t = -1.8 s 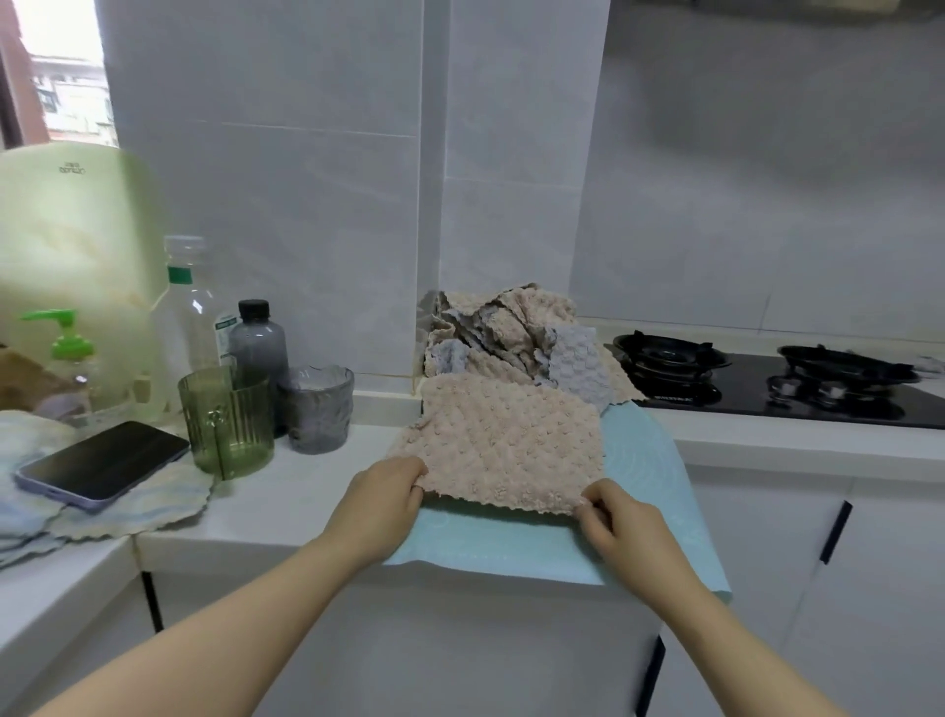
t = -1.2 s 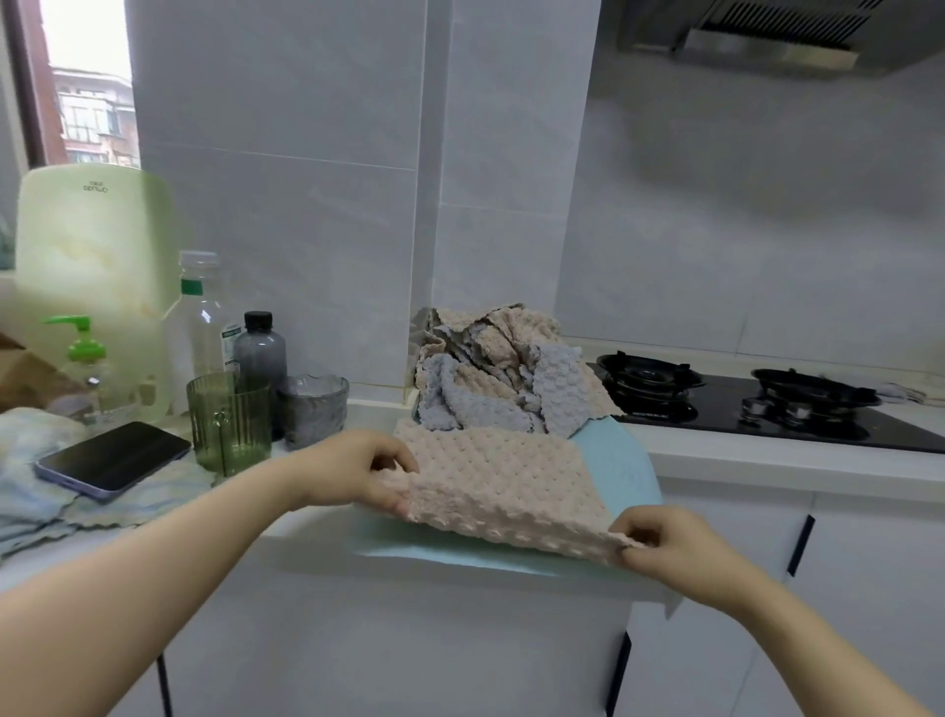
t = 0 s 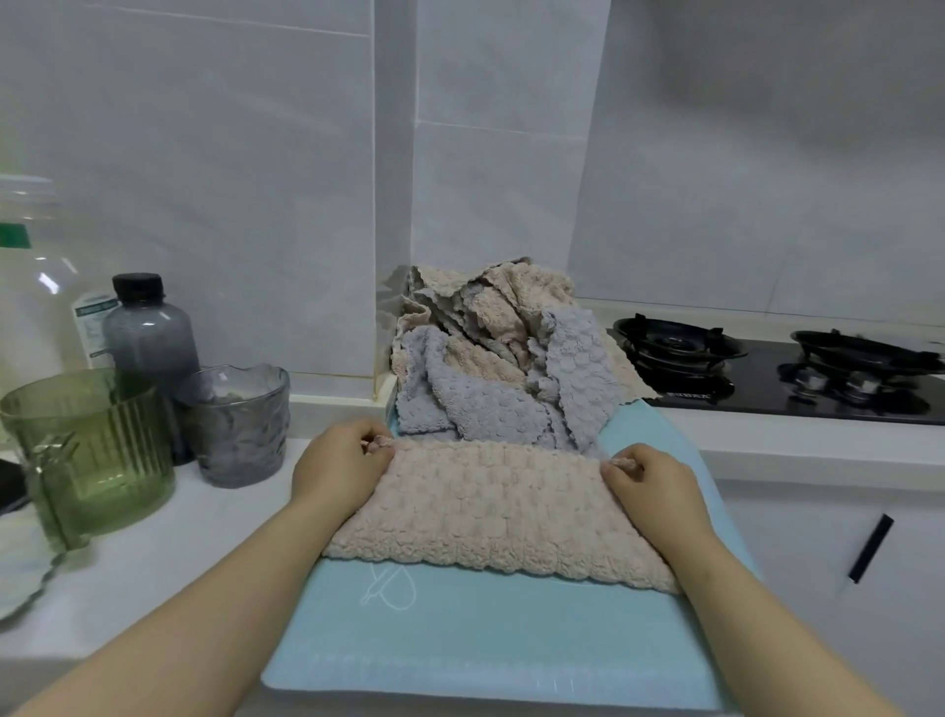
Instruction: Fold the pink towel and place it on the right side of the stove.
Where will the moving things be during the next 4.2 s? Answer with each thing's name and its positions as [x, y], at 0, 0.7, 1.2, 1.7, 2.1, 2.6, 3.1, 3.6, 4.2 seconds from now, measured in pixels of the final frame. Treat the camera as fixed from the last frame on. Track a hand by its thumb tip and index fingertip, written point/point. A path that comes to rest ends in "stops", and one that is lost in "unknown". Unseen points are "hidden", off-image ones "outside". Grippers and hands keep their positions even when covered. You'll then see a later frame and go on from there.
pink textured towel: [499, 510] [504, 510] [513, 509] [521, 487] [513, 494] [524, 493] [522, 494] [520, 494] [423, 499]
left hand: [387, 439]/[389, 439] [386, 430]/[391, 437] [399, 444]/[403, 439] [390, 414]/[389, 415] [414, 452]/[402, 390] [445, 495]/[454, 458] [438, 494]/[454, 525] [449, 511]/[478, 492] [390, 427]/[372, 383]
right hand: [608, 459]/[607, 468] [610, 458]/[612, 457] [616, 444]/[623, 438] [630, 414]/[625, 397] [606, 450]/[638, 409] [667, 509]/[667, 467] [646, 521]/[683, 491] [659, 520]/[674, 496] [418, 447]/[427, 394]

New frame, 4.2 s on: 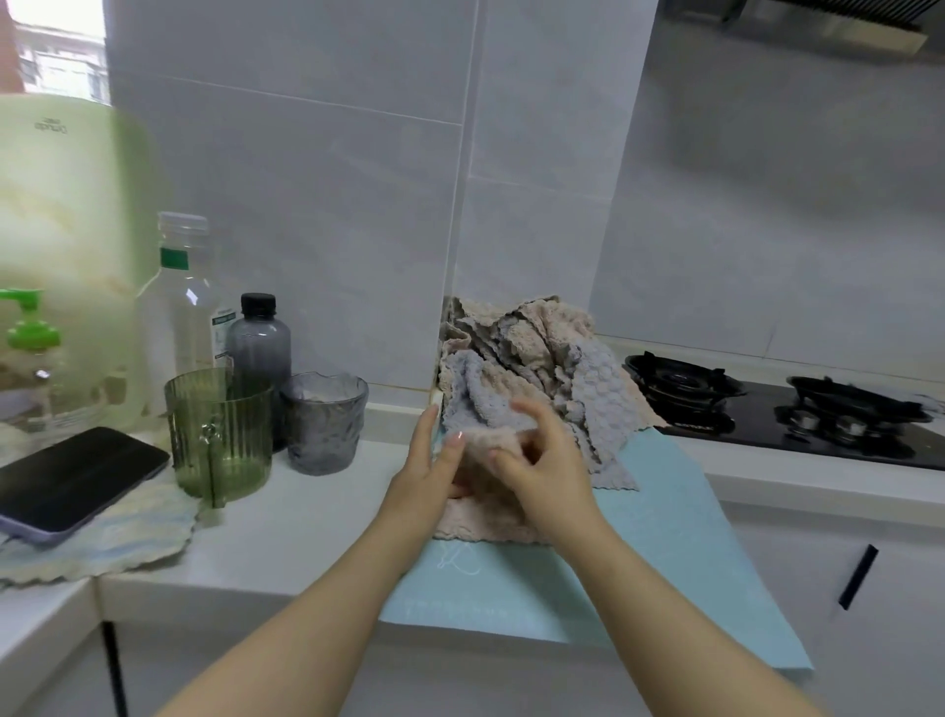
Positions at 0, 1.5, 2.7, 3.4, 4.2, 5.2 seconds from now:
pink textured towel: [487, 488] [509, 483] [571, 406] outside outside outside
left hand: [462, 429]/[443, 393] [469, 472]/[469, 503] [529, 463]/[514, 460] outside outside outside
right hand: [487, 445]/[497, 402] [535, 492]/[522, 505] [582, 480]/[580, 477] outside outside outside

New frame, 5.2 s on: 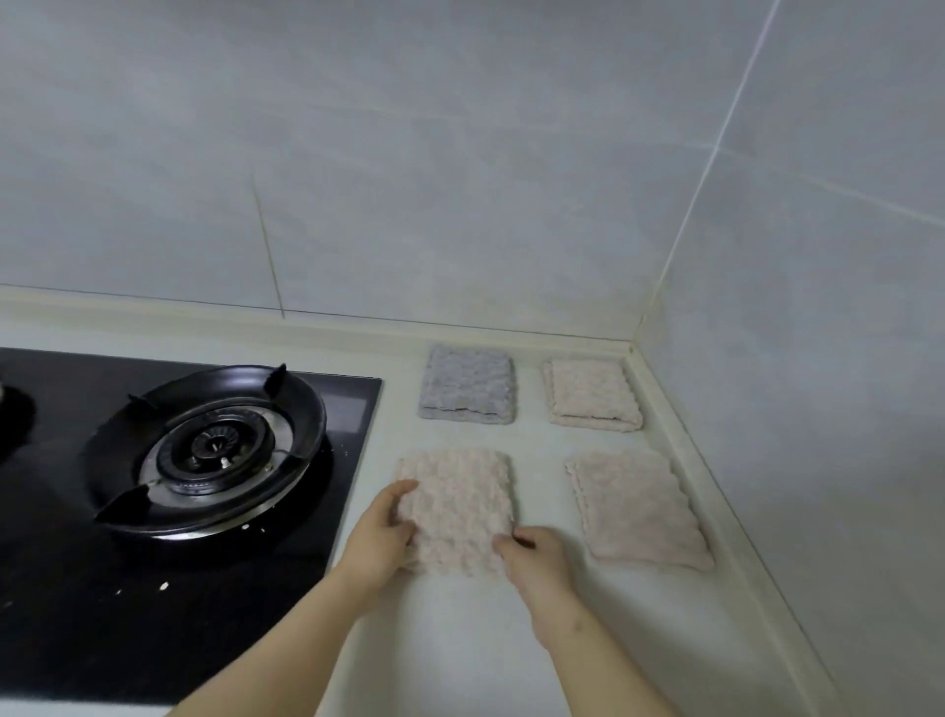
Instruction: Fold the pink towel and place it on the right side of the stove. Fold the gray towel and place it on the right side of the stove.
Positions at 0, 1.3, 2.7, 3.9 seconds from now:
pink textured towel: [455, 510] [422, 518] hidden hidden
left hand: [402, 535]/[421, 490] [127, 572]/[147, 539] unknown
right hand: [494, 539]/[496, 538] [223, 554]/[205, 559] outside outside

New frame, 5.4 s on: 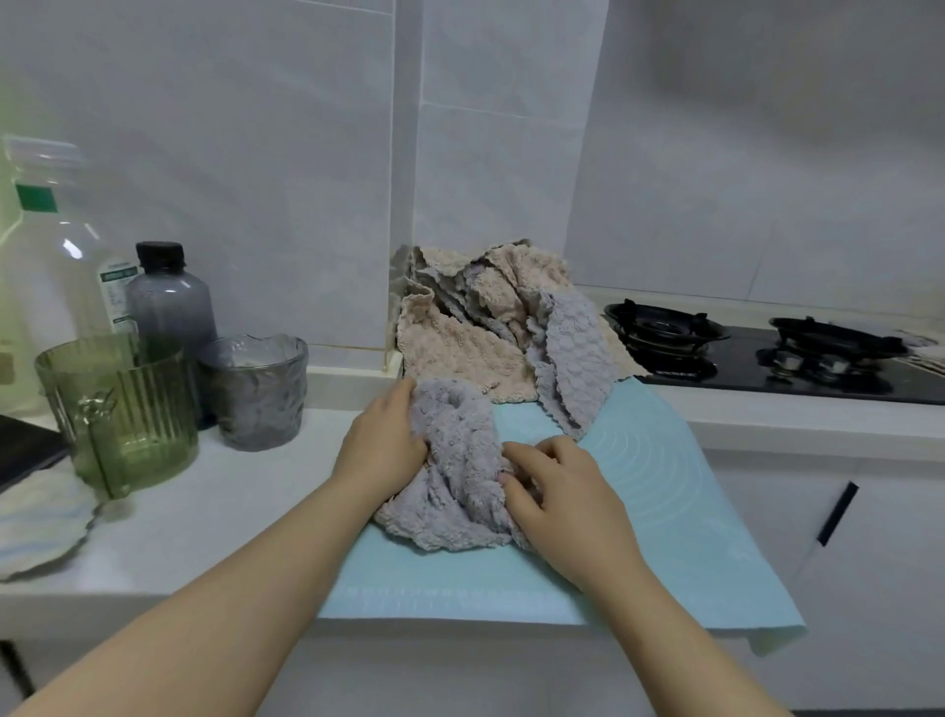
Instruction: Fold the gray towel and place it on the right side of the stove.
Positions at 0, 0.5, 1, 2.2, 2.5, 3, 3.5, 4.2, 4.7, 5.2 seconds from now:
gray textured towel: [458, 470] [462, 481] [486, 444] [484, 446] [493, 450] [490, 434] [505, 415] [497, 410] [508, 437] [527, 494]
left hand: [418, 434]/[414, 378] [414, 433]/[445, 388] [405, 412]/[417, 376] [448, 358]/[461, 322] [424, 395]/[430, 389] [420, 394]/[429, 371] [481, 472]/[482, 463] [426, 433]/[438, 418] [387, 504]/[395, 486] [397, 530]/[404, 510]
right hand: [500, 465]/[493, 436] [505, 485]/[499, 462] [590, 353]/[557, 354] [533, 431]/[552, 403] [542, 426]/[569, 381] [561, 411]/[567, 388] [525, 467]/[515, 466] [561, 434]/[564, 452] [595, 492]/[570, 462] [688, 561]/[671, 572]

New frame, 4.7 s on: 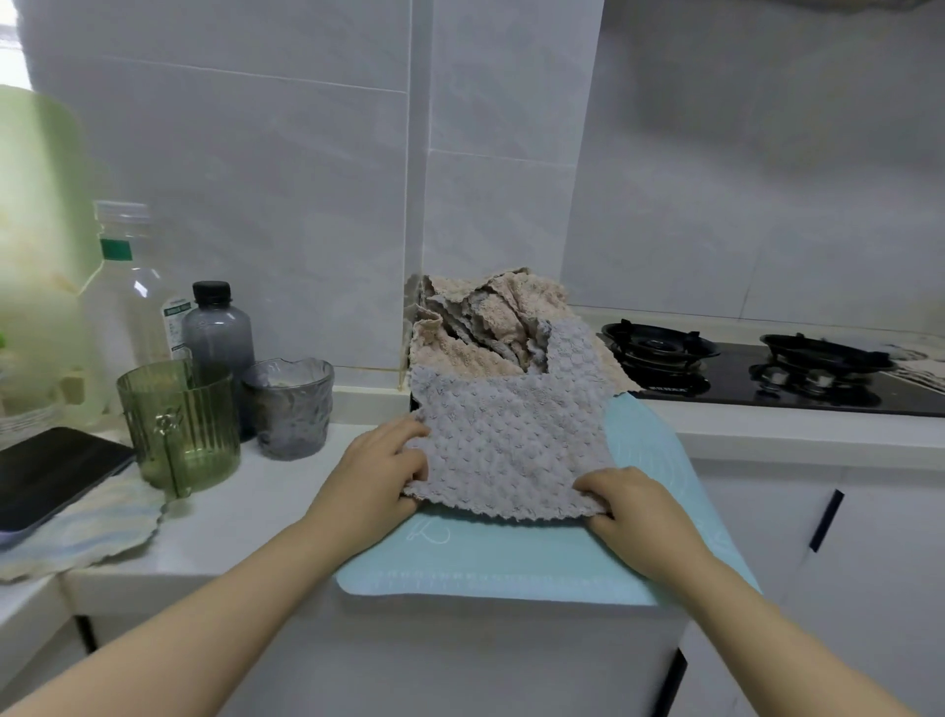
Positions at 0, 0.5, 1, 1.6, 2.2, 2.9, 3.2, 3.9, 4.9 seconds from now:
gray textured towel: [509, 446] [526, 494] [541, 537] [523, 508] [529, 501] [511, 476] [512, 477] [525, 473] [452, 462]
left hand: [404, 506]/[412, 490] [416, 522]/[421, 509] [419, 465]/[416, 460] [421, 441]/[429, 446] [422, 425]/[427, 431] [410, 417]/[411, 422] [400, 423]/[419, 410] [523, 487]/[518, 446] [404, 403]/[415, 395]
right hand: [587, 494]/[565, 468] [663, 549]/[649, 559] [667, 516]/[676, 532] [617, 468]/[621, 479] [616, 452]/[627, 464] [600, 438]/[606, 420] [603, 440]/[622, 413] [621, 474]/[647, 486] [413, 440]/[419, 441]

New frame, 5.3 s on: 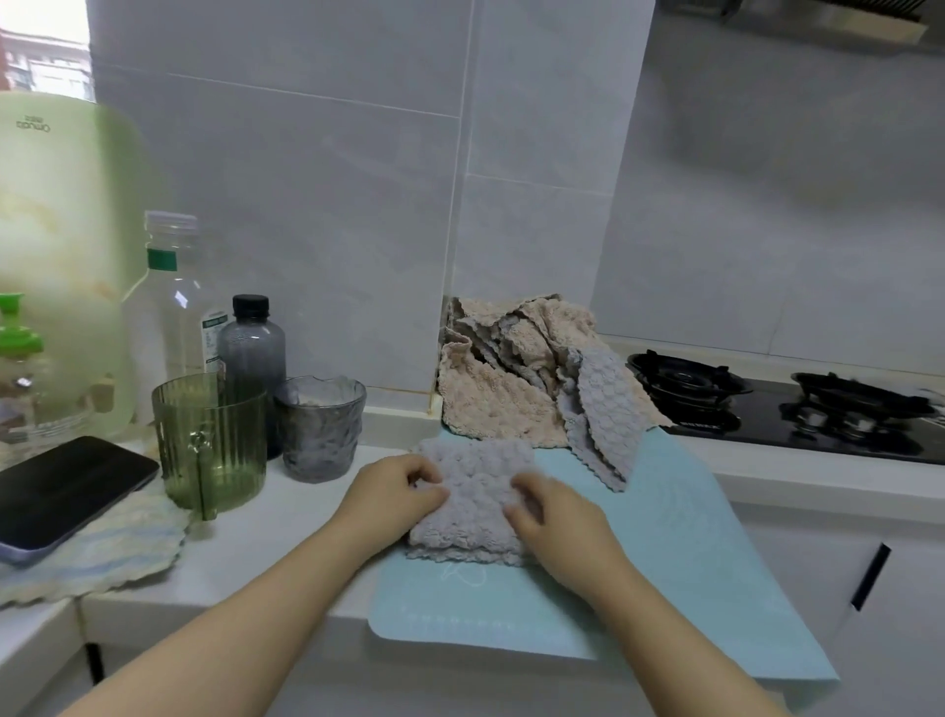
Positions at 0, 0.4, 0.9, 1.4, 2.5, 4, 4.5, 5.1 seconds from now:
gray textured towel: [475, 500] [483, 505] [480, 514] [480, 514] [719, 453] outside outside outside
left hand: [447, 487]/[444, 485] [473, 467]/[469, 439] [466, 476]/[464, 450] [475, 471]/[464, 450] [670, 424]/[640, 437] outside outside outside
right hand: [506, 494]/[507, 468] [497, 465]/[499, 440] [499, 475]/[501, 458] [497, 478]/[506, 453] [766, 419]/[720, 424] outside outside outside

